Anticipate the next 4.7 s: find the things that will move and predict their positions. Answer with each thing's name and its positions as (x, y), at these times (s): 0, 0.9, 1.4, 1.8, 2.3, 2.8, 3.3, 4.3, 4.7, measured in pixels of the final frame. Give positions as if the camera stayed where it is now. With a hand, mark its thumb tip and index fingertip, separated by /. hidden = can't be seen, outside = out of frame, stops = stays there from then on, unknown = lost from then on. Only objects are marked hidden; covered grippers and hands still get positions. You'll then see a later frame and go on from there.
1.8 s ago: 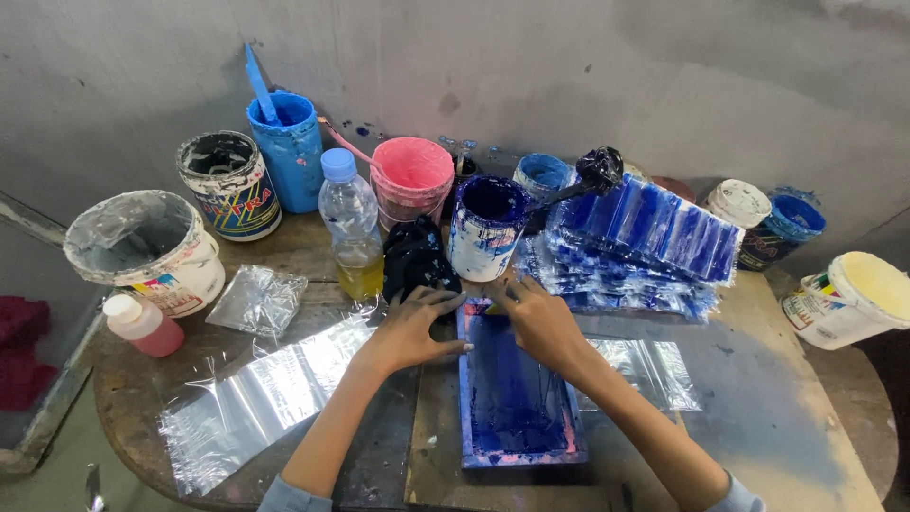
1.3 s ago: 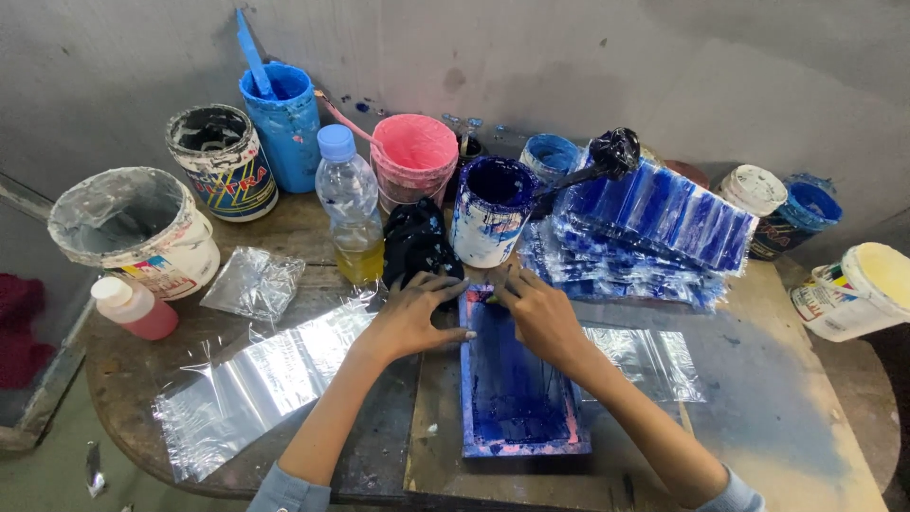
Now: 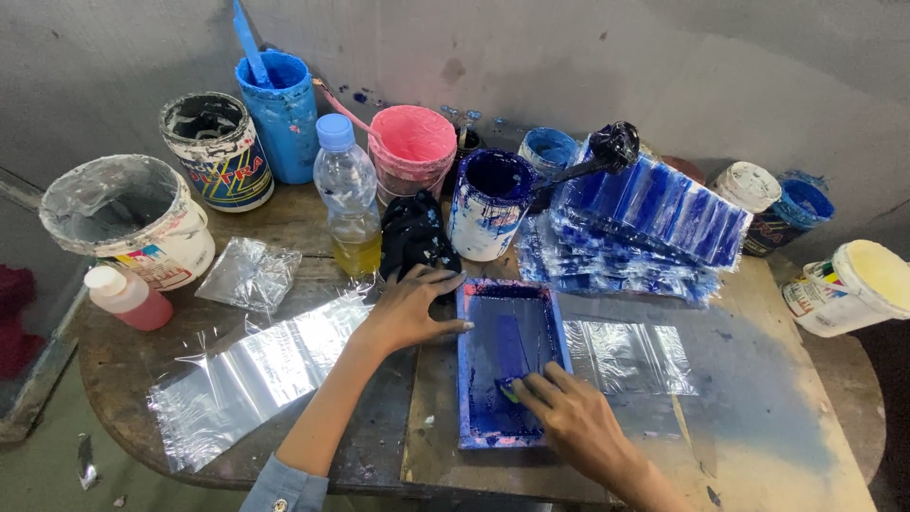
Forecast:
small yellow squeegee: (512, 391) (505, 295) (510, 331) (515, 387) (548, 333) (550, 309) stops
left hand: (472, 329)/(464, 273) (472, 324)/(465, 279) (471, 325)/(463, 280) (471, 329)/(463, 274) (471, 327)/(466, 280) (460, 297)/(446, 271) (480, 308)/(456, 287) stops
right hand: (530, 413)/(516, 384) (534, 305)/(513, 295) (542, 348)/(517, 336) (540, 408)/(520, 378) (559, 333)/(557, 311) (557, 308)/(557, 290) (554, 303)/(556, 288) (559, 319)/(564, 290) (558, 319)/(564, 287)

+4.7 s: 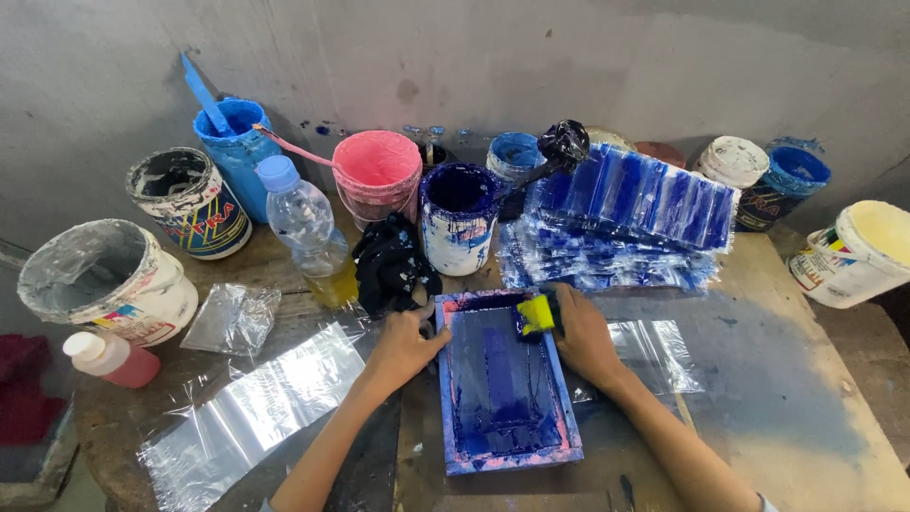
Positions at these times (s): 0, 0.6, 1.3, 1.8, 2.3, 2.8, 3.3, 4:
right hand: (547, 324)/(548, 291) (545, 323)/(550, 288) (548, 338)/(547, 294) (549, 338)/(546, 306) (555, 350)/(553, 320) (564, 349)/(556, 338) (558, 351)/(549, 344) (552, 360)/(551, 352)

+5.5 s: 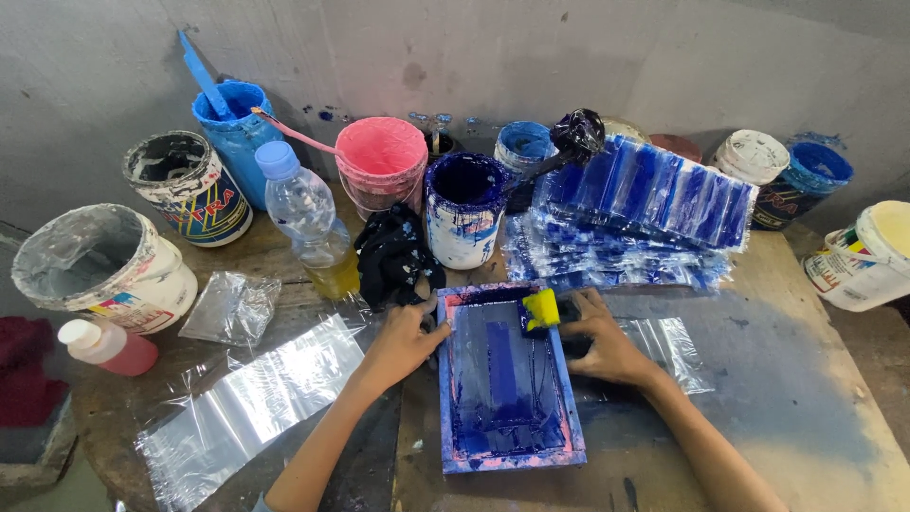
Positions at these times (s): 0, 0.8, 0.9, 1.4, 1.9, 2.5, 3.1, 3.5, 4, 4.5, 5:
blue ink-stained screen printing frame: (506, 377) (506, 376) (506, 376) (490, 367) (423, 355) (406, 352) (413, 352) (501, 372) (520, 378) stops
small yellow squeegee: (540, 310) (540, 310) (540, 310) (527, 296) (472, 273) (452, 264) (462, 267) (544, 301) (557, 315) stops
clear plastic sheet: (658, 353) (658, 353) (658, 353) (658, 353) (603, 366) (594, 366) (588, 370) (647, 369) stops
left hand: (450, 322)/(432, 305) (452, 321)/(434, 304) (450, 324)/(433, 305) (447, 320)/(433, 305) (377, 300)/(362, 331) (360, 295)/(341, 330) (359, 293)/(342, 329) (456, 325)/(446, 302) (471, 312)/(455, 301) (467, 313)/(452, 301) (475, 311)/(453, 300)
right hand: (556, 372)/(557, 349) (557, 372)/(555, 349) (556, 371)/(555, 349) (551, 372)/(548, 343) (552, 365)/(541, 320) (541, 385)/(531, 333) (523, 390)/(516, 351) (591, 301)/(566, 336) (584, 302)/(585, 346) (571, 299)/(566, 332) (568, 303)/(561, 301)

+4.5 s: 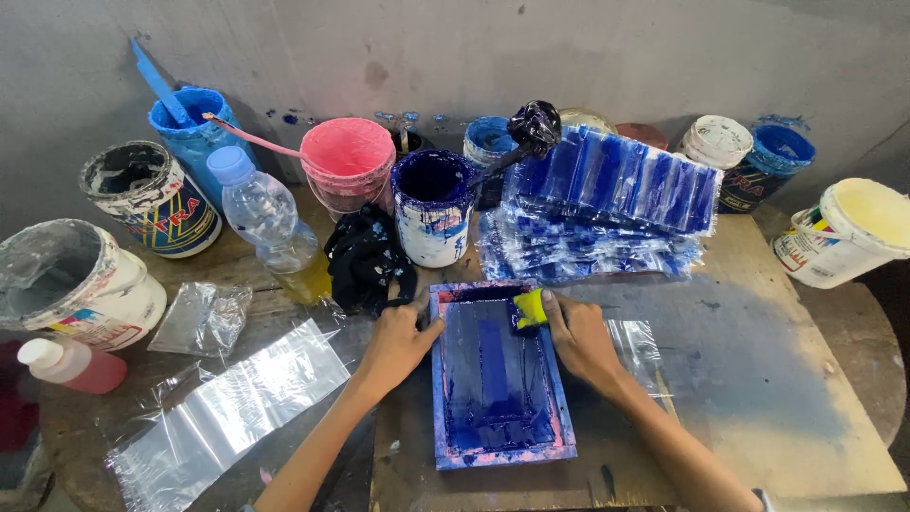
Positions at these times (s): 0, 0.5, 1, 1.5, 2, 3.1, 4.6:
small yellow squeegee: (530, 309) (530, 309) (522, 311) (504, 298) (499, 311) (488, 319) (491, 328)
left hand: (441, 313)/(428, 301) (450, 310)/(429, 300) (442, 333)/(438, 289) (441, 345)/(437, 291) stops
right hand: (543, 293)/(542, 326) (540, 296)/(535, 296) (517, 317)/(518, 300) (523, 295)/(513, 284) (512, 305)/(496, 290) (512, 319)/(502, 316) (521, 331)/(507, 331)

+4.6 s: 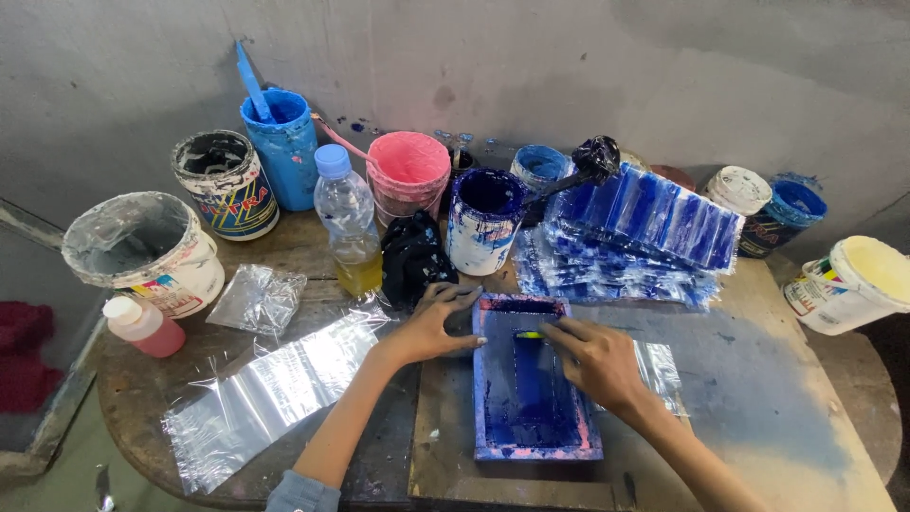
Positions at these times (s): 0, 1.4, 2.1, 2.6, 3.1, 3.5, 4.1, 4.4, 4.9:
small yellow squeegee: (529, 336) (521, 324) (526, 385) (533, 401) (512, 349) (529, 398) (535, 315) (529, 338) (533, 407)
right hand: (557, 341)/(543, 339) (552, 338)/(530, 327) (576, 395)/(537, 373) (569, 391)/(526, 393) (543, 353)/(520, 349) (571, 403)/(535, 390) (559, 327)/(541, 307) (565, 353)/(541, 343) (577, 427)/(545, 400)

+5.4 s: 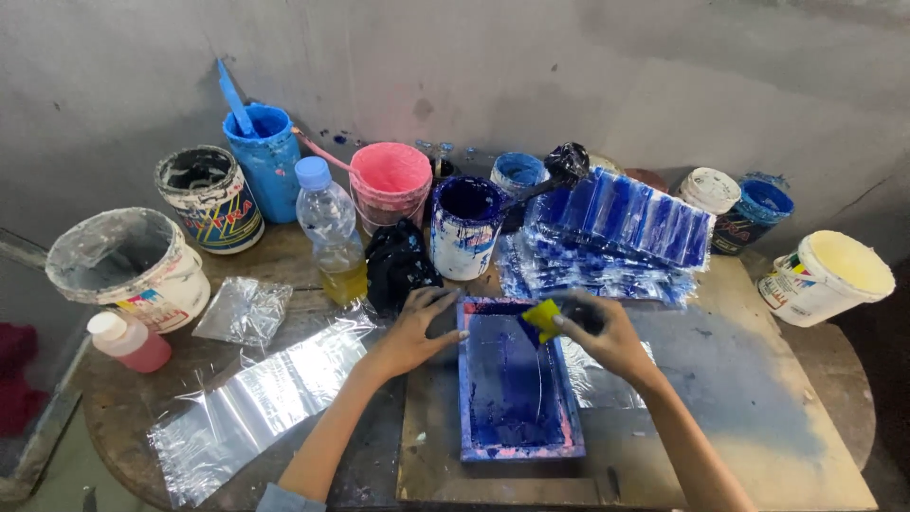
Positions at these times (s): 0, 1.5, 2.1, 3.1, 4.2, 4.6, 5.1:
blue ink-stained screen printing frame: (515, 377) (517, 378) (514, 377) (510, 372) (443, 337) (429, 330) (446, 340)
small yellow squeegee: (540, 320) (541, 317) (541, 317) (539, 307) (477, 258) (463, 249) (482, 263)
clear plastic sheet: (604, 377) (604, 377) (604, 377) (604, 377) (580, 370) (574, 366) (572, 367)
left hand: (464, 333)/(458, 295) (488, 315)/(452, 351) (471, 326)/(455, 327) (464, 323)/(453, 327) (398, 297)/(384, 304) (376, 288)/(358, 319) (396, 294)/(387, 301)
right hand: (548, 322)/(542, 300) (556, 325)/(558, 294) (553, 324)/(555, 294) (555, 325)/(553, 298) (546, 350)/(544, 327) (543, 361)/(537, 344) (530, 370)/(520, 349)

